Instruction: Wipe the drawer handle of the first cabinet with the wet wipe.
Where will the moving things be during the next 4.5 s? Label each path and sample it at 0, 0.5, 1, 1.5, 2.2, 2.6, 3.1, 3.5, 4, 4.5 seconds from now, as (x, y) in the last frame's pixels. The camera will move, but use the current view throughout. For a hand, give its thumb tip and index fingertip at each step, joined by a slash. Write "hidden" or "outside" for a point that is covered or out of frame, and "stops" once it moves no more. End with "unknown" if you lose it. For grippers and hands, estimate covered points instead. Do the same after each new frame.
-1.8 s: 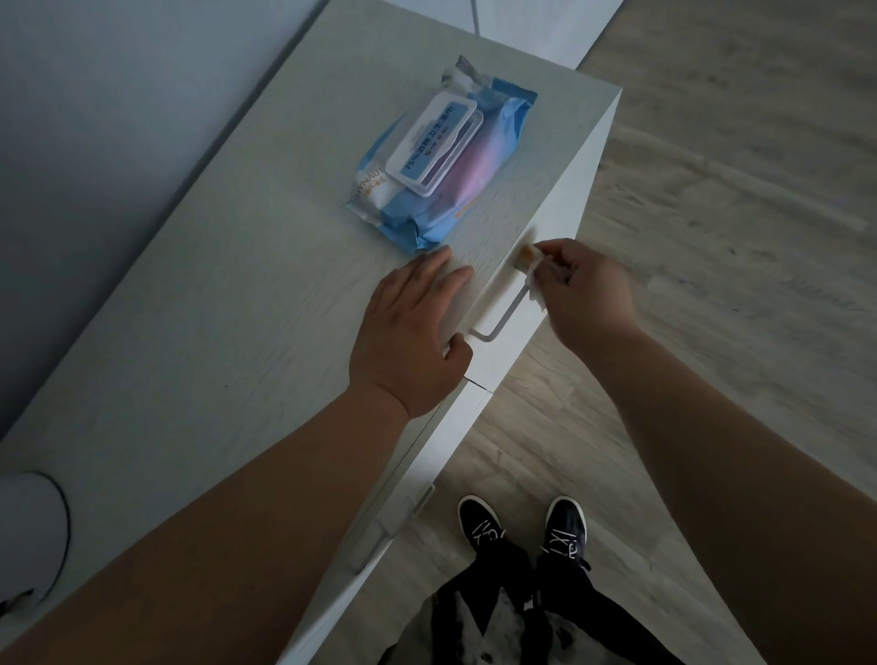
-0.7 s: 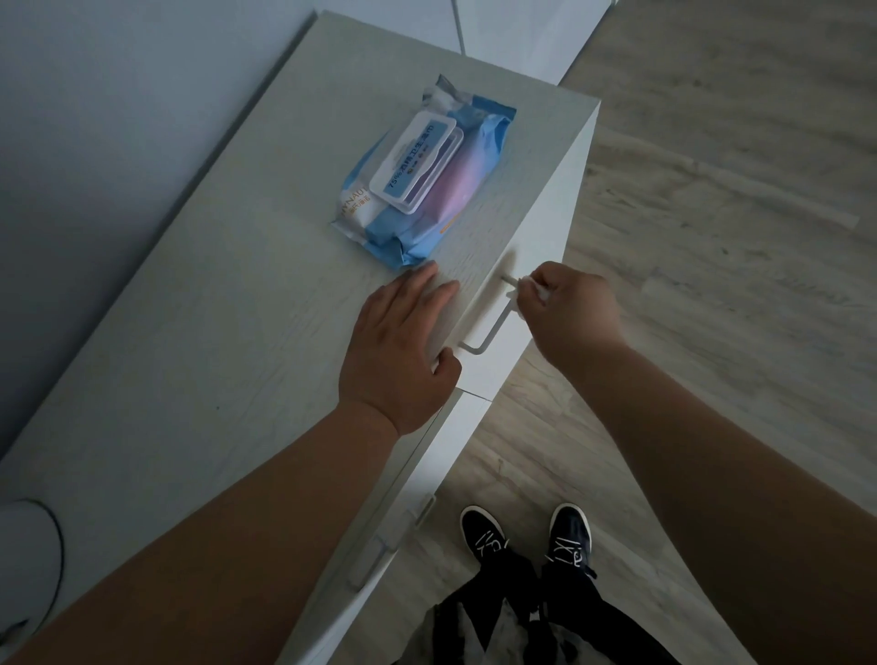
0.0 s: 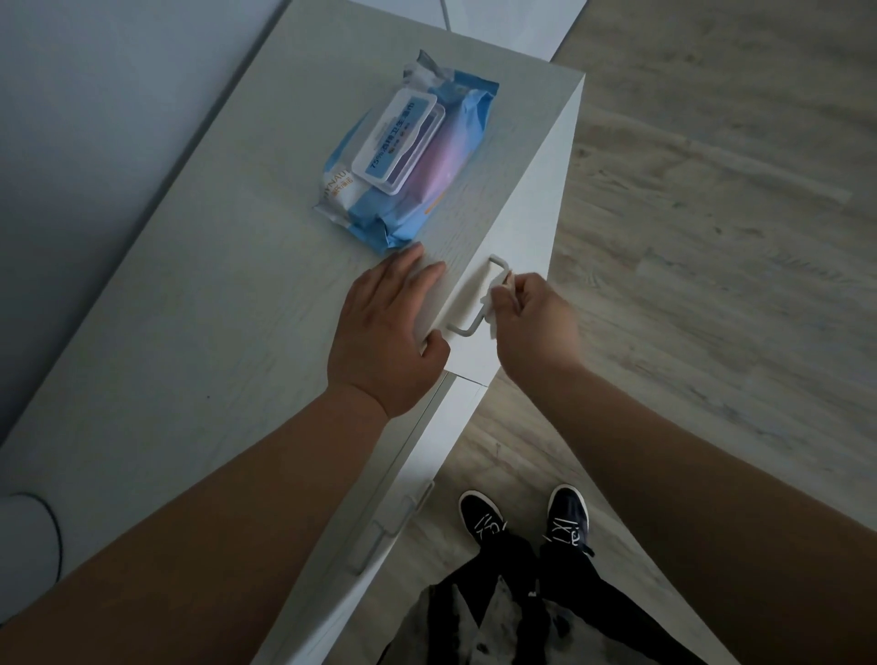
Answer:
white wet wipe with orange stain: (495, 299) (481, 324) (502, 300) (493, 315) (498, 304) (481, 333) (461, 360) (456, 357) (456, 344) (457, 346)
right hand: (502, 286)/(500, 299) (491, 300)/(485, 322) (512, 264)/(509, 289) (503, 288)/(498, 302) (507, 283)/(510, 289) (485, 312)/(491, 322) (471, 332)/(478, 341) (458, 331)/(470, 344) (451, 328)/(469, 346) (459, 335)/(475, 349)

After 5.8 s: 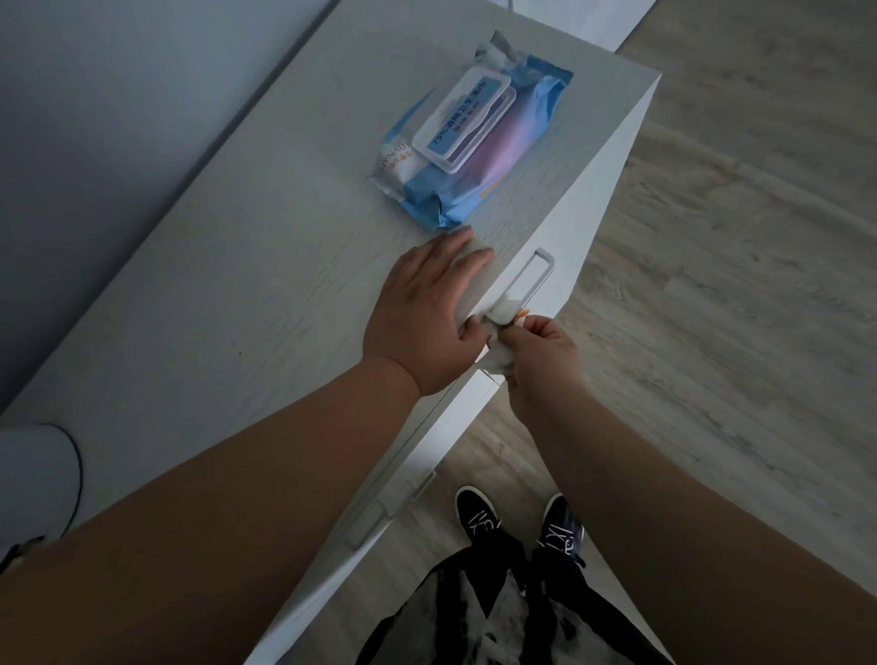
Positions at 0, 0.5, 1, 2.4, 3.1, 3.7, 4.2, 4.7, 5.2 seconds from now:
white wet wipe with orange stain: (500, 339) (509, 338) (513, 341) (560, 290) (557, 277) (566, 263) (550, 268) (550, 259) (550, 253)
left hand: (472, 315)/(480, 249) (470, 314)/(480, 248) (468, 315)/(480, 248) (498, 295)/(498, 228) (487, 290)/(493, 225) stops
right hand: (495, 336)/(511, 333) (510, 326)/(528, 331) (512, 334)/(525, 333) (556, 275)/(559, 269) (550, 270)/(549, 264) (562, 240)/(565, 242) (548, 246)/(557, 260) (545, 256)/(544, 278) (543, 259)/(540, 282)

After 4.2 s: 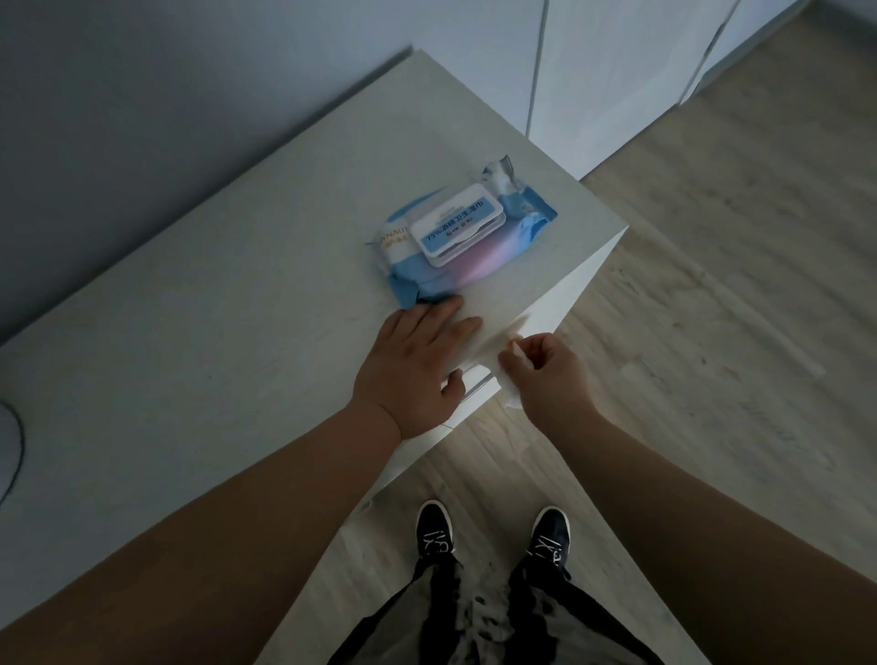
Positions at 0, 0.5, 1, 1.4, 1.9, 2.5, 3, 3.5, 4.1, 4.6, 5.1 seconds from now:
white wet wipe with orange stain: (507, 363) (509, 354) (511, 348) (514, 347) (511, 351) (510, 343) (514, 352) (511, 352) (506, 353) (501, 361) (510, 357)
right hand: (508, 344)/(514, 357) (505, 351)/(501, 368) (504, 352)/(498, 370) (499, 350)/(499, 366) (504, 339)/(494, 368) (501, 346)/(507, 366) (504, 359)/(498, 373) (505, 354)/(514, 358) (500, 353)/(509, 354) (503, 355)/(504, 364) (506, 350)/(509, 363)

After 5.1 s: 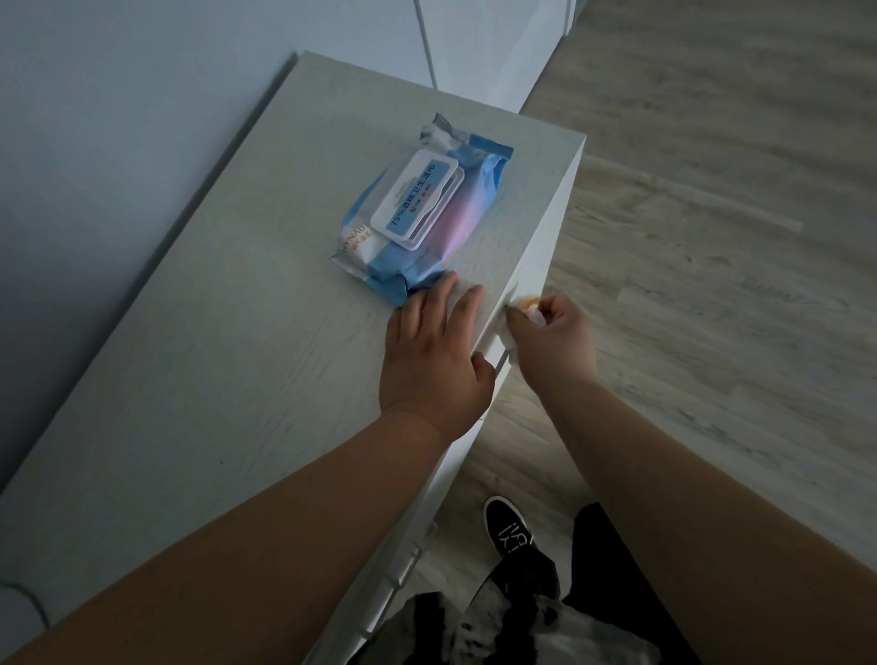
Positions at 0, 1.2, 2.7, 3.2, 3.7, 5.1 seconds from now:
white wet wipe with orange stain: (522, 314) (506, 339) (487, 392) stops
left hand: (471, 356)/(467, 292) (426, 460)/(429, 387) (440, 416)/(405, 348) stops
right hand: (516, 308)/(524, 321) (515, 334)/(510, 320) (488, 371)/(485, 383) (488, 363)/(495, 391) (486, 360)/(496, 388) (492, 367)/(487, 382)

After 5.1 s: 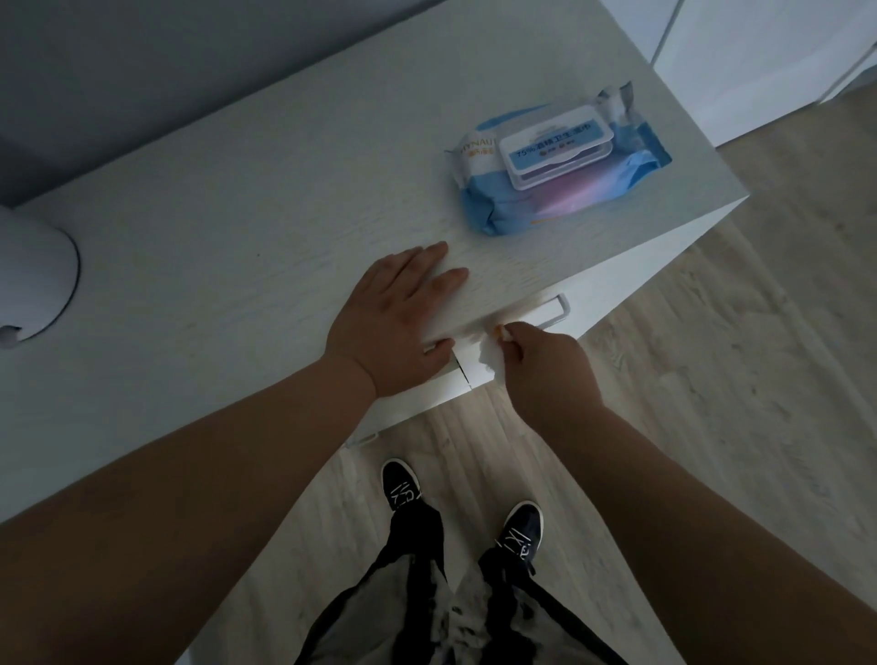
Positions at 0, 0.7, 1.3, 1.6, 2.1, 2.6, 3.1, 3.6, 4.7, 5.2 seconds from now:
white wet wipe with orange stain: (493, 350) (495, 348) (494, 349) (495, 353) (491, 350) (495, 347) (556, 324) (558, 328) (562, 312) (561, 323)
right hand: (509, 334)/(496, 345) (512, 333)/(503, 345) (511, 334)/(501, 353) (513, 333)/(502, 348) (509, 331)/(496, 353) (514, 332)/(501, 346) (570, 320)/(553, 305) (571, 315)/(552, 320) (561, 300)/(550, 303) (577, 319)/(563, 301)

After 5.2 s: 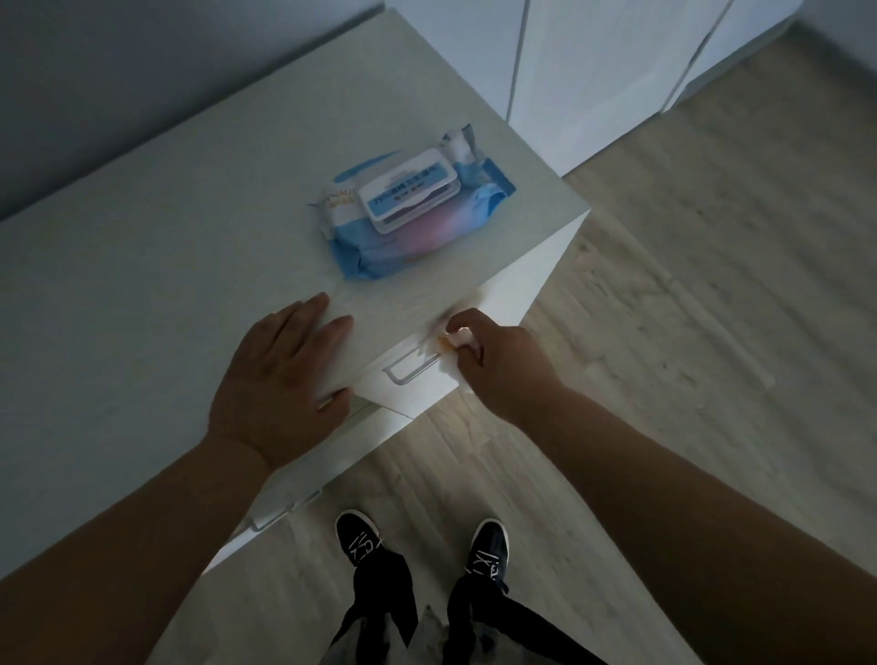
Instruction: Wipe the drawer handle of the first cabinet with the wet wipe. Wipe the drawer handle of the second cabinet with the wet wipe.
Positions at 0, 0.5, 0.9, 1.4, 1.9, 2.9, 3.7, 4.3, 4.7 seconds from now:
white wet wipe with orange stain: (454, 351) (448, 351) (451, 349) (448, 346) (453, 356) (421, 370) (385, 430) (356, 566) (334, 626)
left hand: (340, 382)/(337, 313) (338, 380)/(337, 313) (338, 382)/(336, 314) (340, 383)/(337, 313) (340, 383)/(337, 315) (339, 384)/(338, 313) (338, 391)/(342, 319) (275, 536)/(301, 481) (203, 618)/(225, 565)
right hand: (467, 345)/(452, 329) (463, 348)/(441, 334) (441, 347)/(444, 348) (451, 342)/(446, 345) (453, 328)/(448, 337) (433, 356)/(420, 351) (394, 437)/(382, 433) (374, 536)/(377, 550) (347, 583)/(356, 594)

